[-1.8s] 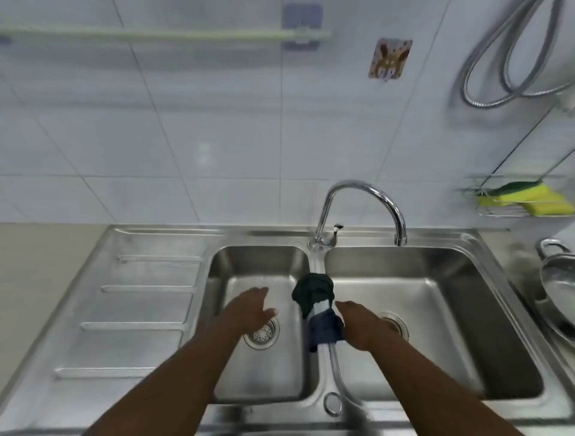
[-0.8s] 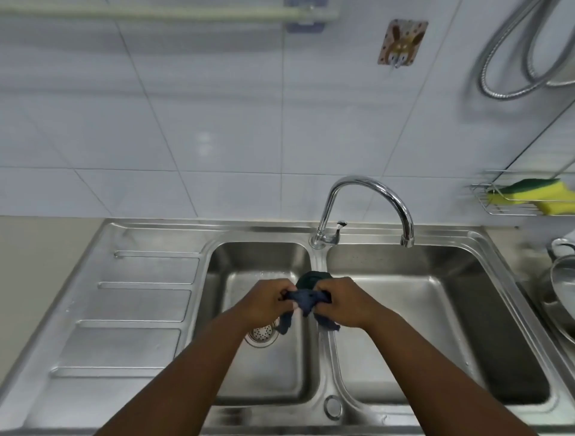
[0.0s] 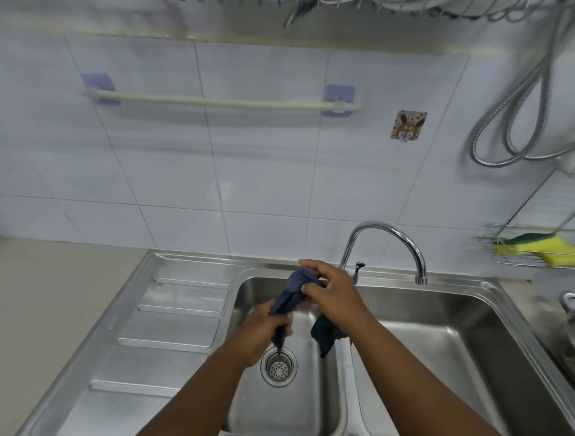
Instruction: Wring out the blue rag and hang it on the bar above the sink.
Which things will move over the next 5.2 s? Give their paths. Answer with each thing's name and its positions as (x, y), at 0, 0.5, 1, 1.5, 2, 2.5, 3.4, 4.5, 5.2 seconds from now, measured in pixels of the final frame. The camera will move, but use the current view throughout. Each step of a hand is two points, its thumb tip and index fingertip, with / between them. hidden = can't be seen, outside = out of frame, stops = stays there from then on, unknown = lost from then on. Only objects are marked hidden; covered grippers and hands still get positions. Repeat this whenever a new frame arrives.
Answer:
blue rag: (291, 295) (285, 318) (299, 318) (296, 335) (292, 341) (295, 336) (297, 342) (293, 365) (300, 335)
left hand: (290, 320)/(296, 310) (285, 297)/(278, 287) (286, 324)/(298, 288) (287, 342)/(278, 336) (286, 353)/(283, 339) (288, 341)/(281, 338) (288, 349)/(289, 339) (301, 390)/(304, 377) (287, 344)/(291, 336)
right hand: (305, 288)/(298, 264) (286, 326)/(296, 313) (295, 339)/(293, 340) (287, 360)/(295, 355) (291, 349)/(295, 330) (283, 356)/(295, 352) (301, 352)/(303, 349) (306, 397)/(309, 377) (312, 341)/(302, 325)

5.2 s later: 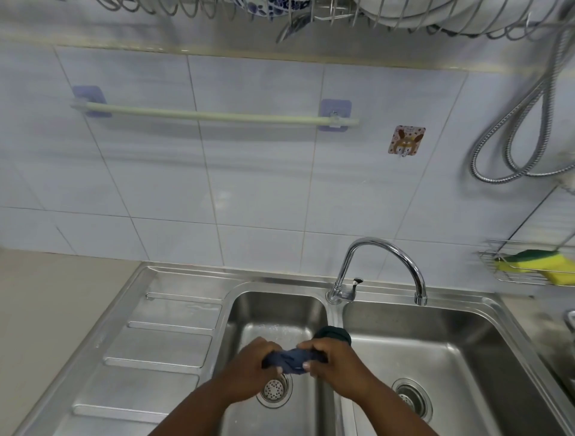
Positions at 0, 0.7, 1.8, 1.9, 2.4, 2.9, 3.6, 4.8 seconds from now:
blue rag: (294, 360) (305, 358) (294, 356) (288, 351) (271, 309) (280, 282) (261, 294) (171, 148)
left hand: (281, 368)/(285, 360) (300, 363)/(293, 327) (242, 346)/(246, 344) (228, 332)/(235, 339) (220, 337)/(229, 346) (187, 278)/(193, 271) (197, 314)/(213, 319) (53, 72)/(57, 65)
right hand: (307, 366)/(296, 349) (286, 321)/(291, 324) (338, 321)/(341, 325) (346, 316)/(347, 322) (342, 340)/(338, 346) (358, 264)/(349, 263) (338, 315)/(332, 316) (221, 75)/(217, 74)

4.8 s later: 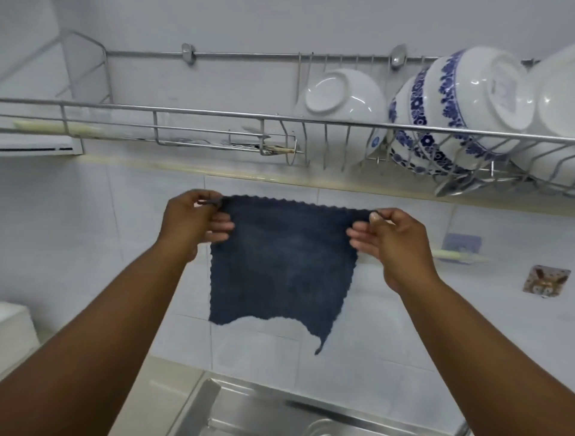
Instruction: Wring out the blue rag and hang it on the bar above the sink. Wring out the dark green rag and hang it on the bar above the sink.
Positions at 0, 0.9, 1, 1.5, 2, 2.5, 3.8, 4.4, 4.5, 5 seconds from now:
blue rag: (282, 263) (275, 263) (276, 262) (276, 267) (278, 263) (268, 260) (249, 244) stops
left hand: (217, 204)/(222, 199) (233, 208)/(219, 195) (236, 209)/(222, 207) (240, 222)/(234, 226) (218, 237)/(221, 224) (213, 245)/(213, 217) outside outside outside outside
right hand: (371, 216)/(369, 216) (322, 227)/(332, 220) (321, 222)/(334, 230) (313, 236)/(324, 237) (335, 240)/(335, 242) (336, 243)/(333, 236) outside outside outside outside

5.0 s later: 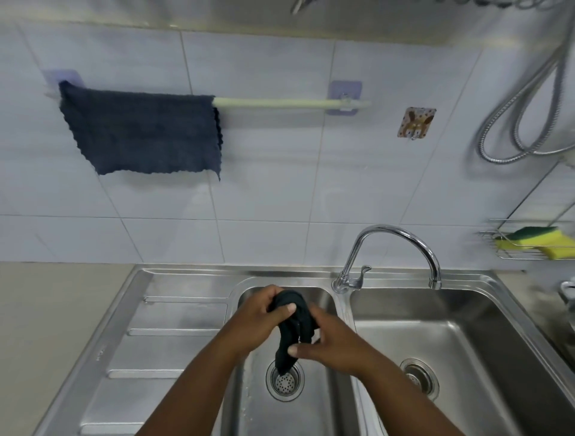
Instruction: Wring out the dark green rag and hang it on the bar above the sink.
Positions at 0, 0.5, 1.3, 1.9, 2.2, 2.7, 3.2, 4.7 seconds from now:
dark green rag: (292, 324) (291, 318) (307, 361) (294, 383) (311, 374) (303, 375) (300, 391) (297, 385)
left hand: (293, 307)/(294, 303) (279, 351)/(291, 313) (293, 350)/(292, 346) (284, 395)/(282, 387) (297, 381)/(309, 353) (285, 382)/(285, 380) (290, 390)/(291, 385) (298, 403)/(297, 396)
right hand: (289, 348)/(287, 307) (308, 319)/(300, 300) (298, 378)/(292, 374) (295, 395)/(291, 373) (297, 390)/(298, 391) (297, 399)/(299, 391) (306, 385)/(300, 351) (310, 415)/(311, 396)

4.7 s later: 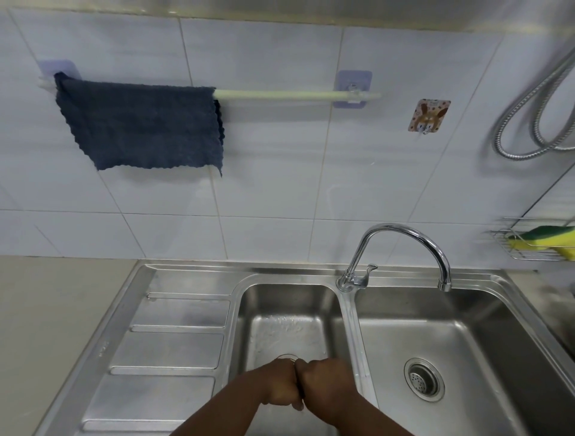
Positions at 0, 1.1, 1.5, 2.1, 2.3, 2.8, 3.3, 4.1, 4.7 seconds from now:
dark green rag: (299, 387) (301, 348) (301, 355) (311, 371) (307, 340) (276, 314) (312, 254) (302, 264) (296, 301)
left hand: (301, 405)/(299, 397) (275, 355)/(283, 342) (277, 349)/(274, 337) (288, 318)/(298, 322) (275, 307)/(284, 310) (235, 250)/(238, 252) (214, 228)/(222, 217) (224, 285)/(232, 286) (216, 277)/(221, 276)
right hand: (313, 417)/(314, 398) (320, 329)/(325, 345) (326, 333)/(318, 330) (324, 339)/(324, 334) (339, 324)/(332, 329) (348, 339)/(350, 345) (419, 245)/(415, 234) (384, 308)/(380, 306) (387, 287)/(395, 288)

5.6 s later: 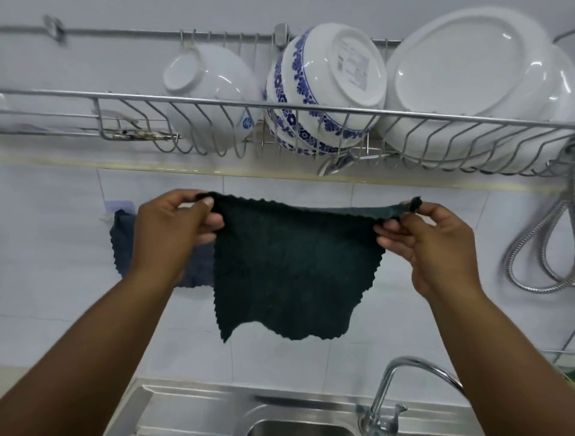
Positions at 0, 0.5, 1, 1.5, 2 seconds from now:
dark green rag: (292, 268) (281, 254) (278, 267) (280, 265) (283, 262)
left hand: (208, 199)/(210, 193) (224, 208)/(227, 205) (231, 210)/(221, 214) (242, 224)/(236, 227) (230, 234)/(228, 224)
right hand: (398, 213)/(402, 207) (354, 233)/(342, 221) (338, 213)/(344, 223) (335, 235)/(331, 216) (349, 235)/(351, 235)

